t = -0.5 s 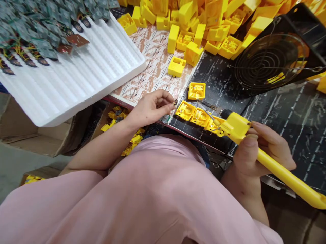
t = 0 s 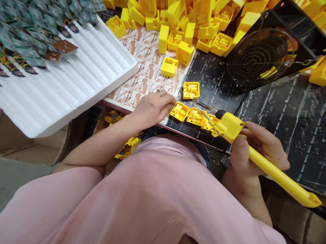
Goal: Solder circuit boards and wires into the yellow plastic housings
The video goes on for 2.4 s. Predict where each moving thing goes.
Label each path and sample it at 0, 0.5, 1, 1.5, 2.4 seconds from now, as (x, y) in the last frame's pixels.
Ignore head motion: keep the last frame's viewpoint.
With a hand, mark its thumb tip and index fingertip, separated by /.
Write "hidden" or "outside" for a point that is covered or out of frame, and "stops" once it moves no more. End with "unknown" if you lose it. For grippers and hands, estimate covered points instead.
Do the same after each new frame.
yellow soldering gun: (242, 141) (226, 146) (230, 147) (256, 143) (239, 115)
yellow plastic housing: (180, 112) (181, 113) (182, 112) (182, 112) (137, 120)
left hand: (169, 102)/(173, 103) (174, 103)/(174, 104) (175, 104)/(175, 106) (175, 103)/(174, 105) (141, 129)/(147, 114)
right hand: (230, 135)/(255, 125) (211, 138)/(219, 142) (218, 138)/(223, 144) (255, 145)/(270, 122) (200, 131)/(215, 117)

